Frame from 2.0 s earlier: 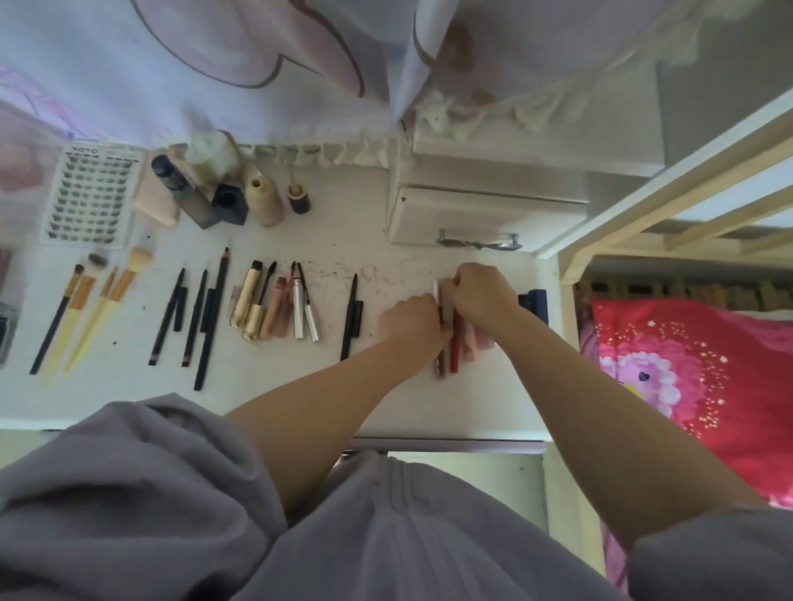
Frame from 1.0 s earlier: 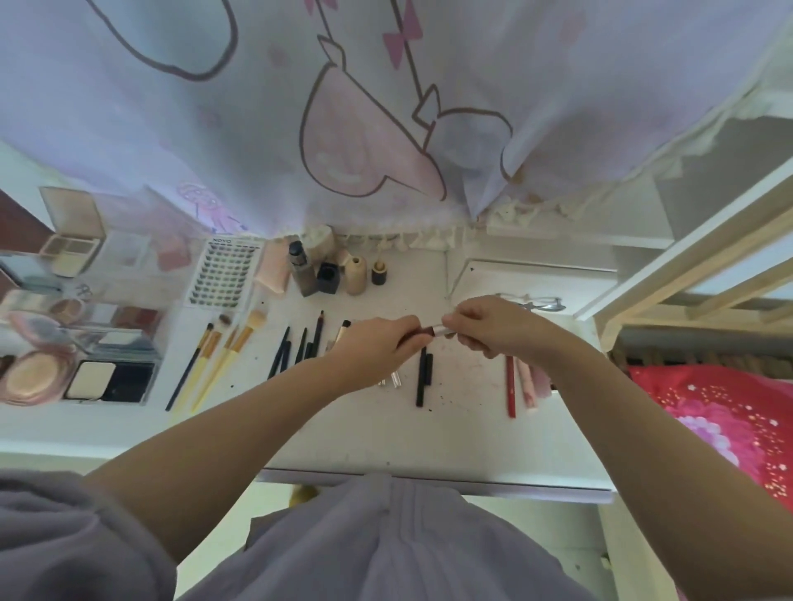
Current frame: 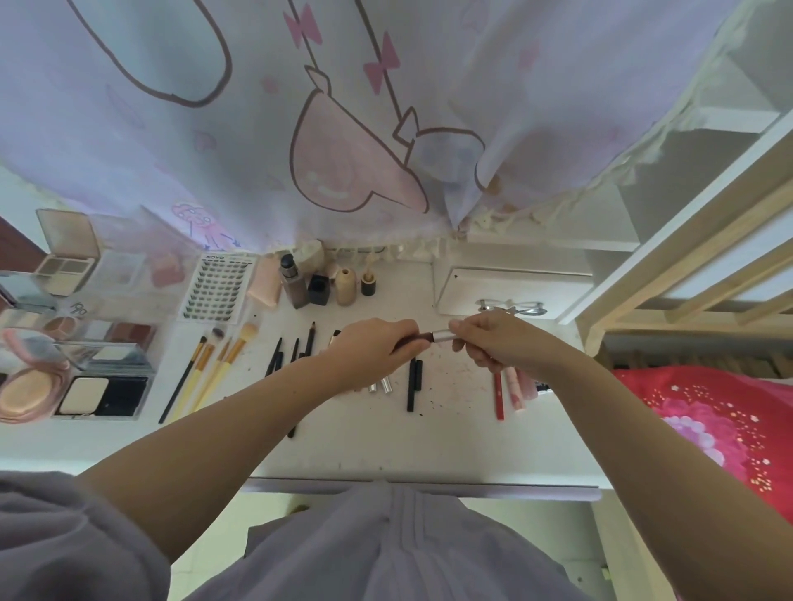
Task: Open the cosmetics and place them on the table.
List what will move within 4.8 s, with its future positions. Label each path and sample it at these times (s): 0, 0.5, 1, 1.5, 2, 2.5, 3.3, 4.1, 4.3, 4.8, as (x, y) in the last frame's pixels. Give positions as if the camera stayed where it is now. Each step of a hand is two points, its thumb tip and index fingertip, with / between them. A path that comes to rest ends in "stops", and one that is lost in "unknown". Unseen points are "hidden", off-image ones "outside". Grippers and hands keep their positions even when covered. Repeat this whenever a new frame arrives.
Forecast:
brown lettered lip gloss tube: (418, 338) (419, 347) (428, 358) (429, 336) (425, 366) (415, 363) stops
lip gloss wand with silver-white handle: (444, 336) (449, 345) (458, 358) (523, 348) (442, 359) (446, 337) stops
red lip liner pencil: (498, 394) (498, 394) (498, 394) (498, 394) (498, 394) (497, 386) (470, 361) (490, 380) (475, 359) (451, 378)
small red pencil cap: hidden hidden hidden (496, 348) (496, 348) (493, 351) (487, 358) (503, 379) (523, 355) (462, 369)
left hand: (425, 340)/(410, 344) (427, 348)/(413, 354) (428, 360)/(424, 365) (425, 347)/(419, 347) (430, 352)/(409, 354) (471, 347)/(456, 345) (456, 360)/(449, 358) (485, 380)/(472, 385) (463, 368)/(463, 376) (446, 344)/(425, 351)
right hand: (446, 321)/(452, 349) (451, 329)/(455, 353) (452, 346)/(454, 364) (536, 358)/(529, 357) (438, 376)/(446, 383) (497, 333)/(507, 346) (475, 339)/(485, 362) (500, 375)/(494, 388) (523, 354)/(516, 359) (455, 366)/(462, 373)

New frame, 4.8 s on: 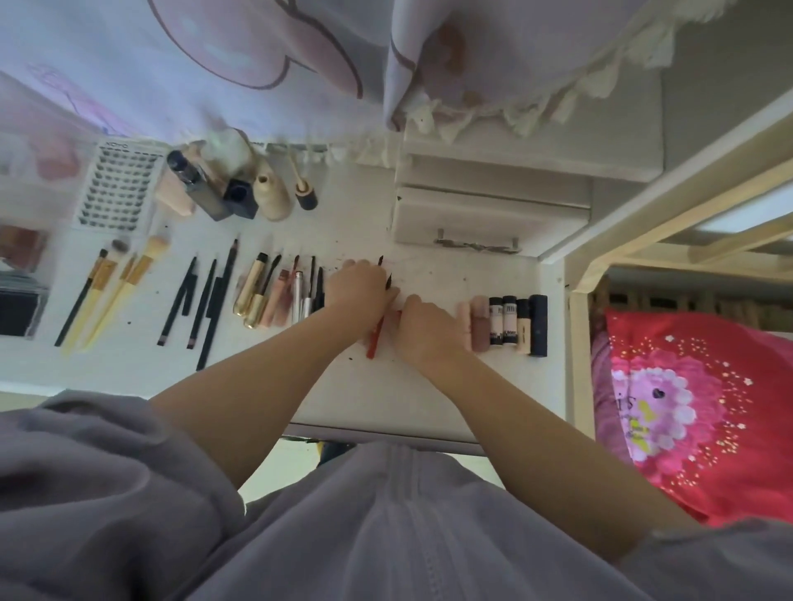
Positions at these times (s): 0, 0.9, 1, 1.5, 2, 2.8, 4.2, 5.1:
small red pencil cap: (400, 315) (381, 318) stops
slim pale pink lipstick: (465, 325) (447, 316) (438, 314) (439, 343) (421, 312) (408, 263) stops
pale pink lipstick cap: hidden (456, 310) (451, 311) (450, 347) (490, 325) (432, 264) (429, 270) (429, 270)
dusty pink lip gloss bottle: (481, 327) (481, 327) (481, 327) (481, 327) (481, 327) hidden (437, 316) (440, 321)
pink applicator cap: (480, 306) hidden hidden hidden hidden hidden (448, 311) (463, 323)
left hand: (394, 280)/(372, 284) (444, 319)/(428, 324) (432, 315)/(420, 316) (437, 342)/(427, 341) (416, 318)/(418, 324) (413, 268)/(409, 248) (439, 309)/(434, 331) (433, 311)/(426, 337)
right hand: (400, 307)/(410, 313) (445, 285)/(468, 317) (446, 281)/(462, 317) (435, 335)/(439, 359) (480, 320)/(483, 334) (428, 266)/(427, 260) (438, 273)/(453, 324) (459, 292)/(451, 323)

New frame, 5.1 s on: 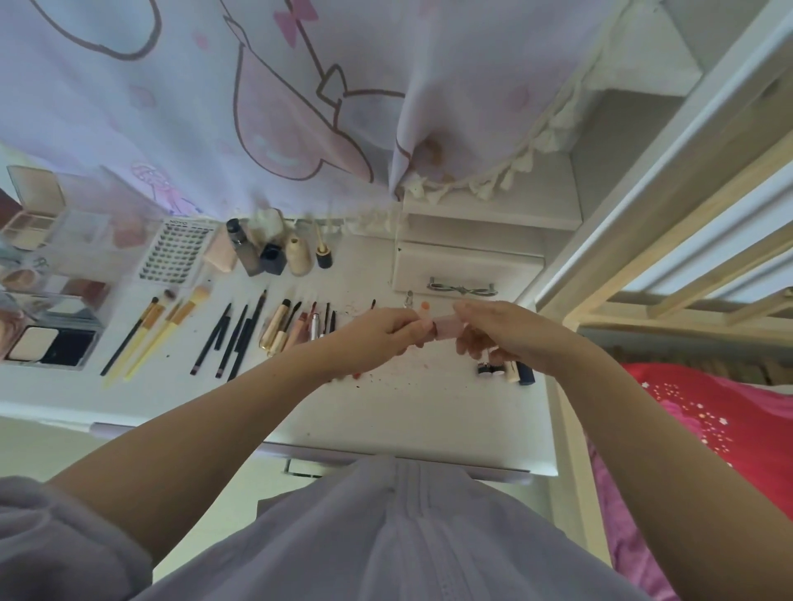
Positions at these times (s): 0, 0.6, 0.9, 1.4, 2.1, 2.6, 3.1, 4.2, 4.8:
dusty pink lip gloss bottle: (434, 330) (416, 342) (394, 347) (396, 323) (401, 333) stops
pink applicator cap: (451, 326) (448, 338) (451, 341) (442, 338) (419, 332) stops
small white lip tint bottle: hidden hidden hidden hidden hidden (481, 353) (442, 365) (433, 342) (433, 353)
black lip tint applicator cap: hidden hidden hidden hidden hidden (476, 337) (456, 361) (453, 341) (453, 354)
left hand: (428, 318)/(423, 344) (430, 319)/(420, 360) (402, 328)/(396, 361) (402, 334)/(400, 330) (396, 334)/(381, 321) (482, 355)/(463, 350) (436, 370)/(430, 361) (433, 339)/(425, 361) (433, 345)/(430, 362)
right hand: (447, 301)/(442, 330) (444, 332)/(445, 341) (447, 343)/(453, 333) (434, 334)/(440, 337) (458, 329)/(447, 321) (483, 330)/(478, 336) (441, 344)/(450, 370) (445, 322)/(445, 360) (441, 340)/(444, 361)

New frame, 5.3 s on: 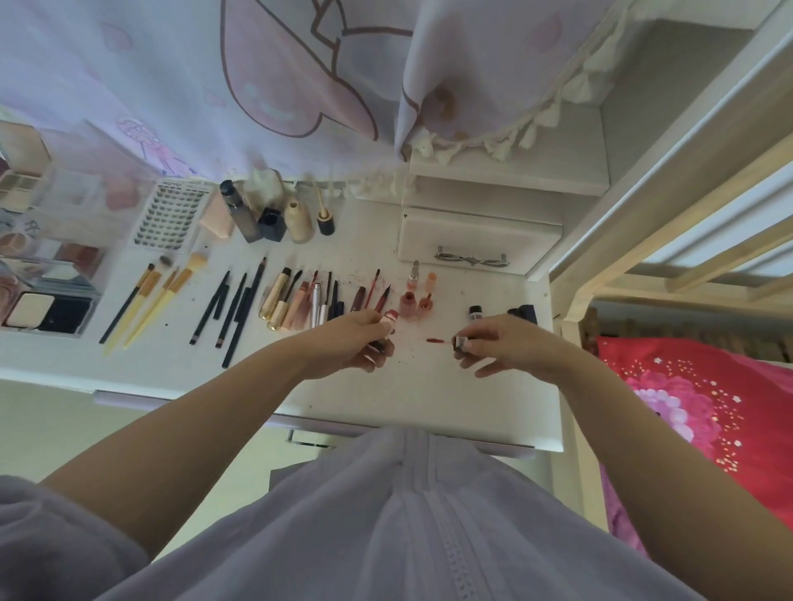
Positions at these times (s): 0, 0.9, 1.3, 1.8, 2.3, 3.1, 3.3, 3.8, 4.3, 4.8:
black lip tint applicator cap: (457, 343) (416, 335) stops
small white lip tint bottle: (476, 318) (476, 318) (476, 318) (484, 340) (491, 353) (466, 407) (473, 391) (479, 318) (462, 302) (461, 304)
black lip tint applicator cap: (475, 310) (475, 310) (475, 310) (483, 341) (498, 342) (489, 399) (506, 383) (504, 304) (479, 297) (480, 303)
left hand: (396, 324)/(395, 335) (396, 336)/(388, 317) (425, 360)/(416, 359) (467, 353)/(451, 357) (481, 348)/(467, 360) (468, 391)/(446, 399) (467, 380)/(451, 394) (474, 316)/(464, 320) (459, 304)/(448, 299) (522, 332)/(500, 338)
right hand: (460, 344)/(452, 343) (415, 341)/(417, 330) (443, 307)/(455, 300) (457, 327)/(473, 349) (475, 340)/(476, 343) (468, 371)/(474, 401) (498, 375)/(489, 384) (492, 308)/(488, 301) (474, 301)/(468, 291) (507, 310)/(506, 304)

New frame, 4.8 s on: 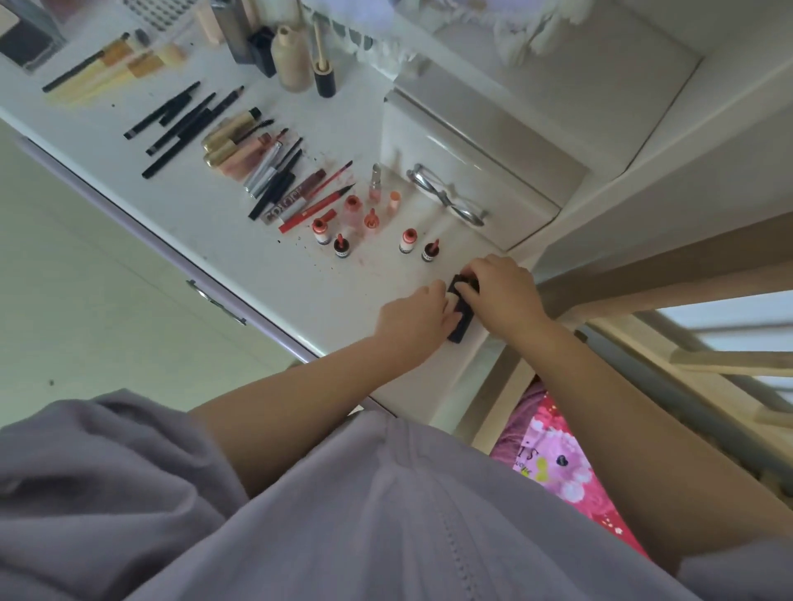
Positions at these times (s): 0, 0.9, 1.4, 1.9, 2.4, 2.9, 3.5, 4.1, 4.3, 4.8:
beige lip gloss tube: (450, 304) (371, 305) (352, 294) (367, 297) (348, 286) (375, 273) stops
black square applicator cap: (457, 285) (394, 301) (377, 298) (393, 304) (430, 316) (415, 283) (403, 278) stops
dark navy square lipstick: (461, 322) (461, 322) (461, 322) (461, 322) (461, 322) (461, 322) (461, 322) (417, 324) (409, 329) (332, 320)
dark navy lipstick cap: hidden hidden hidden hidden hidden hidden hidden (433, 332) (423, 343) (430, 365)
left hand: (456, 306)/(434, 301) (387, 303)/(373, 303) (365, 297)/(354, 300) (380, 300)/(373, 297) (360, 282)/(336, 301) (381, 265)/(378, 261) (375, 299)/(365, 291) (421, 327)/(420, 334) (413, 331)/(405, 334) (340, 336)/(341, 335)
right hand: (457, 276)/(464, 271) (396, 281)/(387, 302) (386, 287)/(380, 289) (398, 277)/(393, 312) (430, 320)/(424, 301) (410, 284)/(420, 275) (464, 267)/(475, 261) (410, 307)/(422, 325) (401, 316)/(409, 342) (417, 375)/(417, 360)

